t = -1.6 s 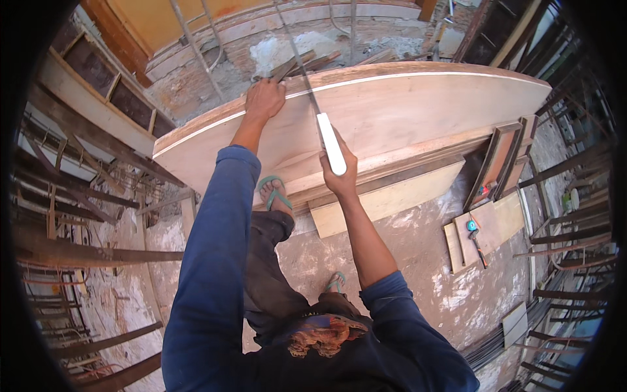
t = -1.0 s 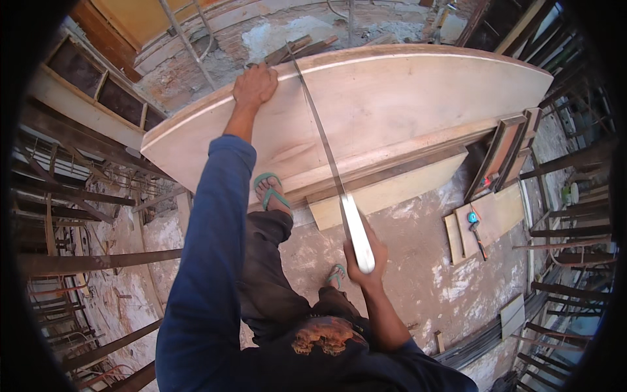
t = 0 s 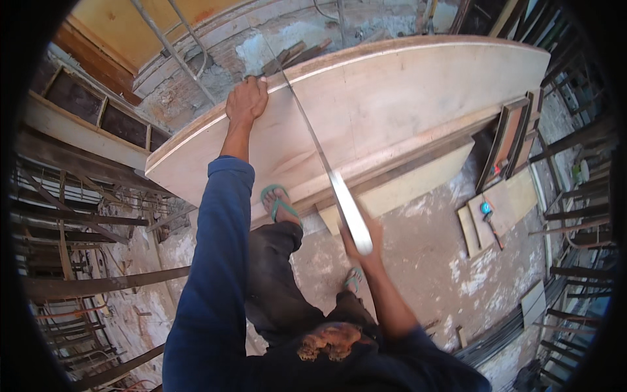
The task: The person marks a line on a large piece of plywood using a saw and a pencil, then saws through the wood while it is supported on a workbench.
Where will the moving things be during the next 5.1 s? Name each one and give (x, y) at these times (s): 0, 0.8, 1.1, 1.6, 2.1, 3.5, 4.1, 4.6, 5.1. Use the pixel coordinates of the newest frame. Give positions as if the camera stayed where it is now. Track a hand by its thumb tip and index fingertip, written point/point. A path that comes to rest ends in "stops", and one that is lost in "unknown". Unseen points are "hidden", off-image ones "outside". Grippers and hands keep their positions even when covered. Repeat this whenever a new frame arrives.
hand saw with white handle: (323, 159) (326, 164) (322, 99) (322, 108) (315, 98) (339, 184) (304, 95) (305, 109) (333, 174)
left hand: (270, 79)/(262, 84) (268, 83)/(260, 87) (289, 79)/(279, 81) (285, 79)/(276, 80) (281, 80)/(274, 83) (265, 80)/(260, 83) (278, 75)/(272, 76) (278, 82)/(272, 87) (272, 73)/(268, 78)
right hand: (345, 215)/(350, 179) (345, 225)/(350, 190) (338, 150)/(344, 119) (341, 165)/(346, 128) (333, 156)/(339, 120) (352, 241)/(358, 212) (315, 144)/(322, 112) (318, 160)/(323, 128) (350, 234)/(358, 202)

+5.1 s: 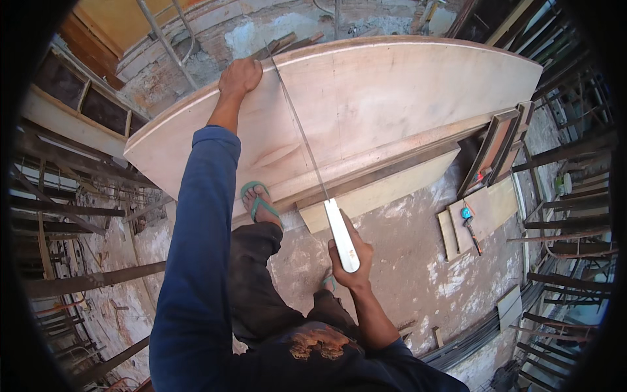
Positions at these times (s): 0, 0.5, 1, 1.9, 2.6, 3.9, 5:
hand saw with white handle: (319, 178) (306, 151) (305, 129) (292, 85) (320, 188) (329, 195) (308, 116)
left hand: (258, 61)/(252, 65) (255, 57)/(248, 61) (259, 59)/(252, 64) (270, 71)/(264, 72) (257, 64)/(251, 68) (258, 62)/(253, 65) (264, 67)/(261, 67)
right hand: (335, 243)/(345, 211) (318, 212)/(327, 180) (320, 195)/(329, 158) (305, 142)/(311, 109) (336, 253)/(344, 225) (345, 259)/(350, 235) (325, 180)/(331, 149)

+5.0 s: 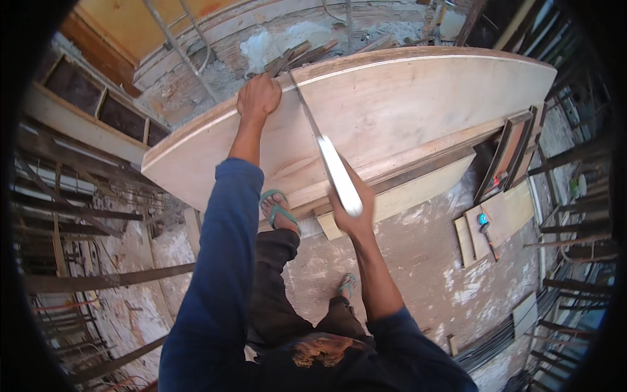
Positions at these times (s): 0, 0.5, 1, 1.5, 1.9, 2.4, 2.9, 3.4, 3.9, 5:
hand saw with white handle: (315, 128) (321, 166) (336, 203) (328, 195) (299, 98) (297, 100) (328, 166) (304, 116) (320, 152) (330, 189)
left hand: (273, 82)/(270, 81) (265, 83)/(260, 85) (266, 82)/(261, 83) (265, 81)/(259, 83) (272, 77)/(267, 77) (268, 70)/(263, 75) (268, 70)/(264, 72) (271, 72)/(264, 77) (272, 74)/(268, 78) (263, 77)/(257, 80)
right hand: (334, 189)/(339, 159) (342, 227)/(347, 195) (354, 260)/(360, 230) (345, 257)/(352, 226) (315, 149)/(320, 114) (310, 142)/(314, 113) (347, 224)/(352, 195) (317, 172)/(323, 140) (340, 218)/(347, 181) (347, 250)/(353, 218)

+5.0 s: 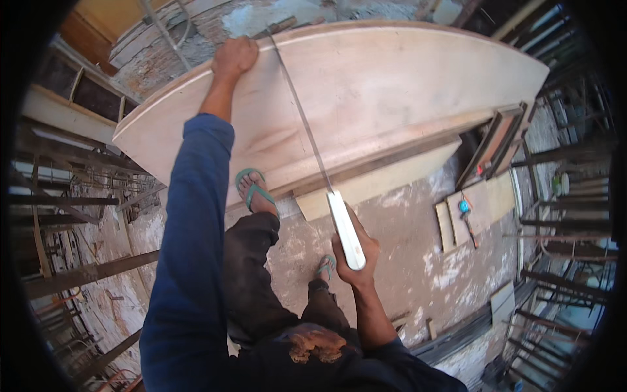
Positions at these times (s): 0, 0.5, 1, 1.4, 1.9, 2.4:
hand saw with white handle: (323, 171) (297, 70) (315, 106) (307, 112) (298, 65) (301, 79)
left hand: (255, 45)/(248, 49) (267, 39)/(259, 44) (268, 42)/(261, 46) (266, 38)/(259, 41) (267, 46)/(261, 51) (270, 53)/(261, 58)
right hand: (339, 239)/(347, 206) (306, 122)/(319, 87) (331, 168)/(337, 146) (314, 169)/(324, 139) (317, 124)/(322, 86) (309, 134)/(318, 103)

